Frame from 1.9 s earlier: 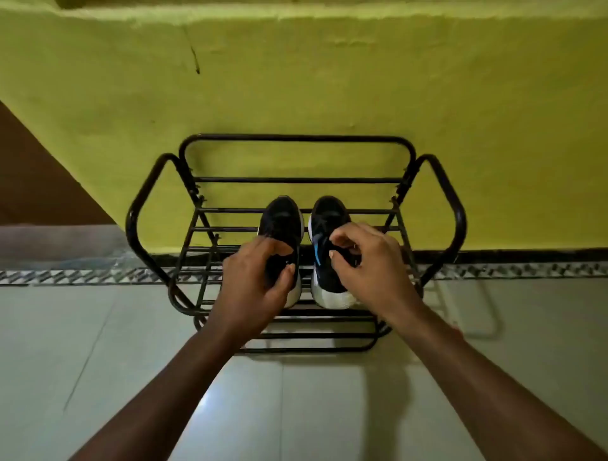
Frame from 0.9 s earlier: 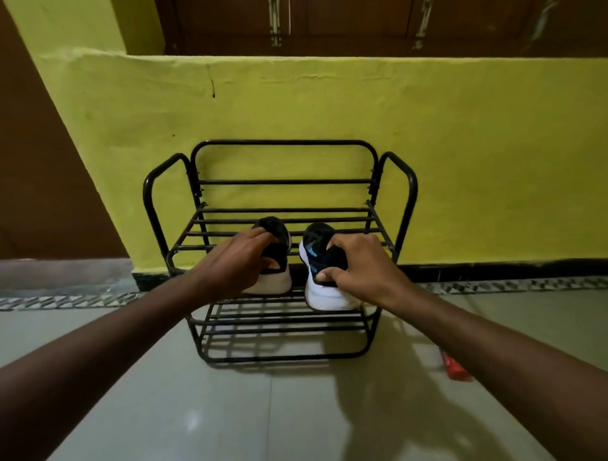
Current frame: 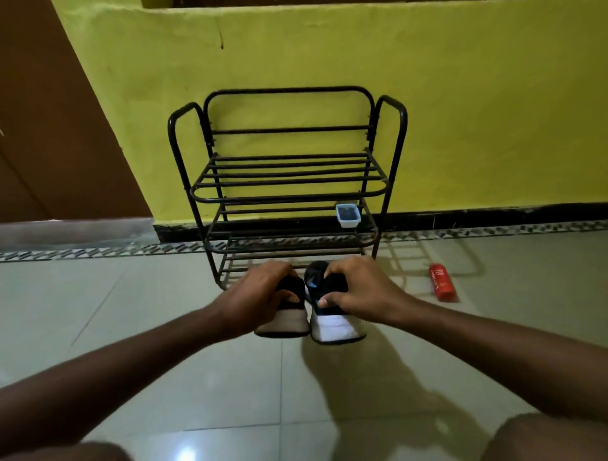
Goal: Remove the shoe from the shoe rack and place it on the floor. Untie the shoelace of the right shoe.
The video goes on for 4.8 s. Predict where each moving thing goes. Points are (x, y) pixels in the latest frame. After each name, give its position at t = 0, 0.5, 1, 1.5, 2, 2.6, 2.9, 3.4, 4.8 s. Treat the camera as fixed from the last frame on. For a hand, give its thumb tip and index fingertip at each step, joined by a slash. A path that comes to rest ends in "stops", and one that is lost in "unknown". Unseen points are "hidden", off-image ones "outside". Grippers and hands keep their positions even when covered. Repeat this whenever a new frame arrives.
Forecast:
black sneaker with white sole: (287, 304) (292, 317) stops
black sneaker with green insole: (330, 301) (323, 323) (323, 321) (326, 327) stops
black shoelace: hidden hidden (324, 312) (324, 312) (327, 311) (327, 309) (325, 309) (324, 307) (320, 298)
left hand: (292, 291)/(298, 277) (298, 342)/(299, 327) (304, 346)/(299, 338) (326, 314)/(323, 311) (327, 316)/(323, 317) (321, 312)/(323, 309) (319, 312)/(321, 311) (324, 307)/(327, 303) (316, 275)/(319, 283)
right hand: (317, 301)/(323, 285) (318, 337)/(324, 329) (317, 336)/(326, 333) (336, 329)/(334, 314) (338, 326)/(336, 317) stops

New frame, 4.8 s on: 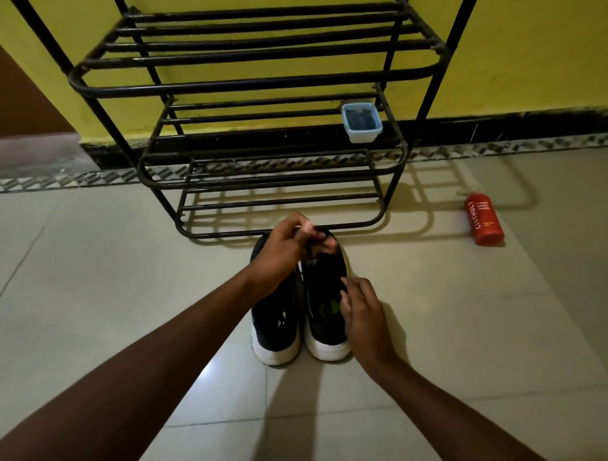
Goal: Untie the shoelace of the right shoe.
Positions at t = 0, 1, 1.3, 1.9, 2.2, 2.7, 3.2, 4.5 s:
black shoelace: (318, 259) (326, 265) (327, 265) (336, 267) (352, 264) (345, 266) (355, 290) (349, 276)
left hand: (311, 225)/(316, 236) (324, 310)/(319, 270) (325, 310)/(315, 274) (325, 311)/(317, 274) (326, 310)/(312, 275) (326, 311)/(313, 274) (328, 302)/(322, 268) (319, 243)/(319, 248)
right hand: (345, 295)/(343, 281) (338, 270)/(334, 268) (342, 270)/(331, 265) (341, 263)/(349, 268) (375, 233)/(374, 242) (349, 253)/(360, 265) (354, 275)/(370, 266) (349, 298)/(349, 281)

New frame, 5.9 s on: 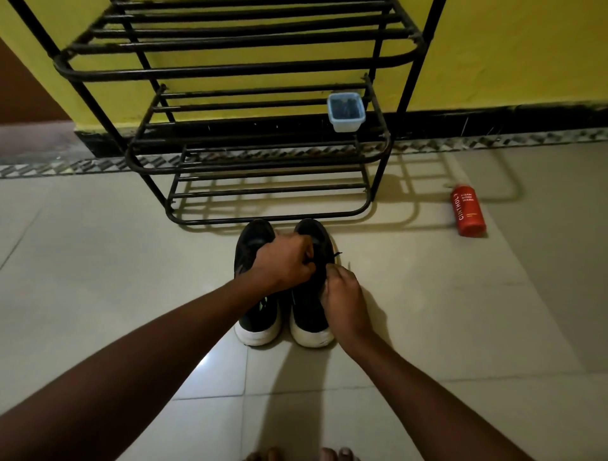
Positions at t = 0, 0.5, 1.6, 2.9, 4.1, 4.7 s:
black shoelace: (321, 258) (299, 250) (320, 246) (333, 256) (360, 255) (337, 264)
left hand: (312, 261)/(310, 252) (282, 223)/(289, 223) (311, 288)/(296, 255) (311, 287)/(299, 256) (308, 255)/(313, 245) (310, 241)/(310, 239)
right hand: (330, 275)/(329, 271) (328, 280)/(329, 262) (330, 248)/(320, 241) (331, 257)/(333, 246) (329, 284)/(331, 271) (332, 287)/(333, 272)

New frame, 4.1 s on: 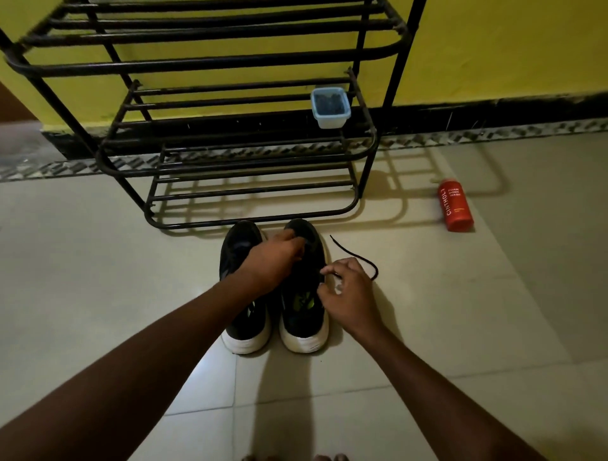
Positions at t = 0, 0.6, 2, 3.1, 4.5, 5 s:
black shoelace: (350, 255) (327, 265) (282, 250) (303, 243) (323, 260) (323, 265)
left hand: (296, 257)/(301, 246) (298, 242)/(298, 241) (282, 217)/(284, 232) (291, 299)/(288, 244) (293, 299)/(288, 250) (291, 252)/(291, 246)
right hand: (319, 286)/(320, 273) (322, 289)/(323, 273) (319, 294)/(317, 278) (314, 243)/(307, 240) (325, 263)/(326, 263) (339, 256)/(343, 252)

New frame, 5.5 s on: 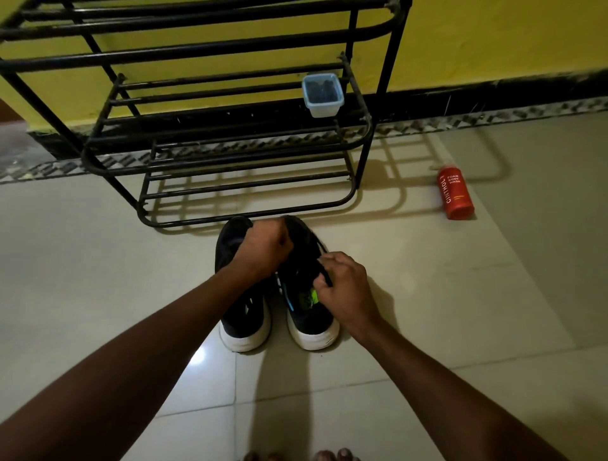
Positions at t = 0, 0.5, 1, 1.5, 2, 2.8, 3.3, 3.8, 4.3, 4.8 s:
black shoelace: (304, 250) (301, 250) (287, 245) (291, 246) (281, 246) (298, 240) (315, 236) (316, 238) (319, 237) (329, 241)
left hand: (283, 238)/(278, 241) (295, 229)/(297, 234) (288, 209)/(286, 212) (288, 219)/(294, 221) (291, 221)/(283, 216) (299, 280)/(291, 236) (308, 281)/(302, 224) (308, 283)/(302, 232) stops
right hand: (321, 277)/(319, 259) (324, 279)/(322, 258) (326, 283)/(327, 263) (329, 280)/(330, 258) (327, 278)/(328, 259) (305, 245)/(300, 238) (321, 232)/(315, 231) (317, 236)/(317, 238) (321, 229)/(319, 231) (320, 211)/(322, 216)

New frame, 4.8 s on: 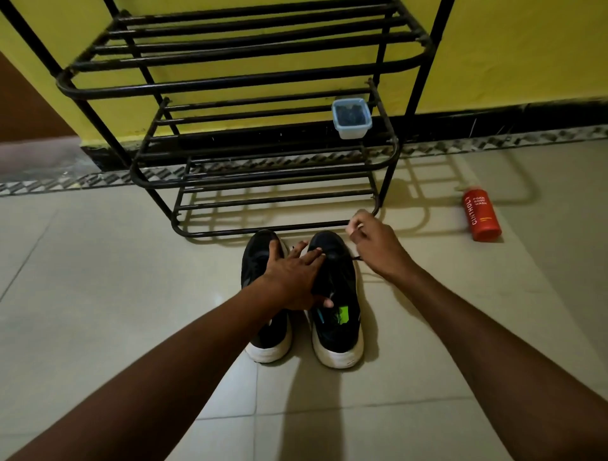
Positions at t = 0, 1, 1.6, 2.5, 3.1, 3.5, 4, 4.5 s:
black shoelace: (353, 258) (355, 256) (353, 251) (327, 249) (311, 265) (312, 252) (313, 243) (326, 264)
left hand: (330, 299)/(325, 249) (331, 301)/(324, 250) (317, 266)/(320, 255) (311, 216)/(315, 219) (302, 236)/(298, 245) (314, 187)/(319, 191) (318, 210)/(303, 234) (321, 254)/(314, 251)
right hand: (345, 228)/(347, 233) (347, 263)/(345, 253) (350, 261)/(356, 263) (347, 289)/(345, 274) stops

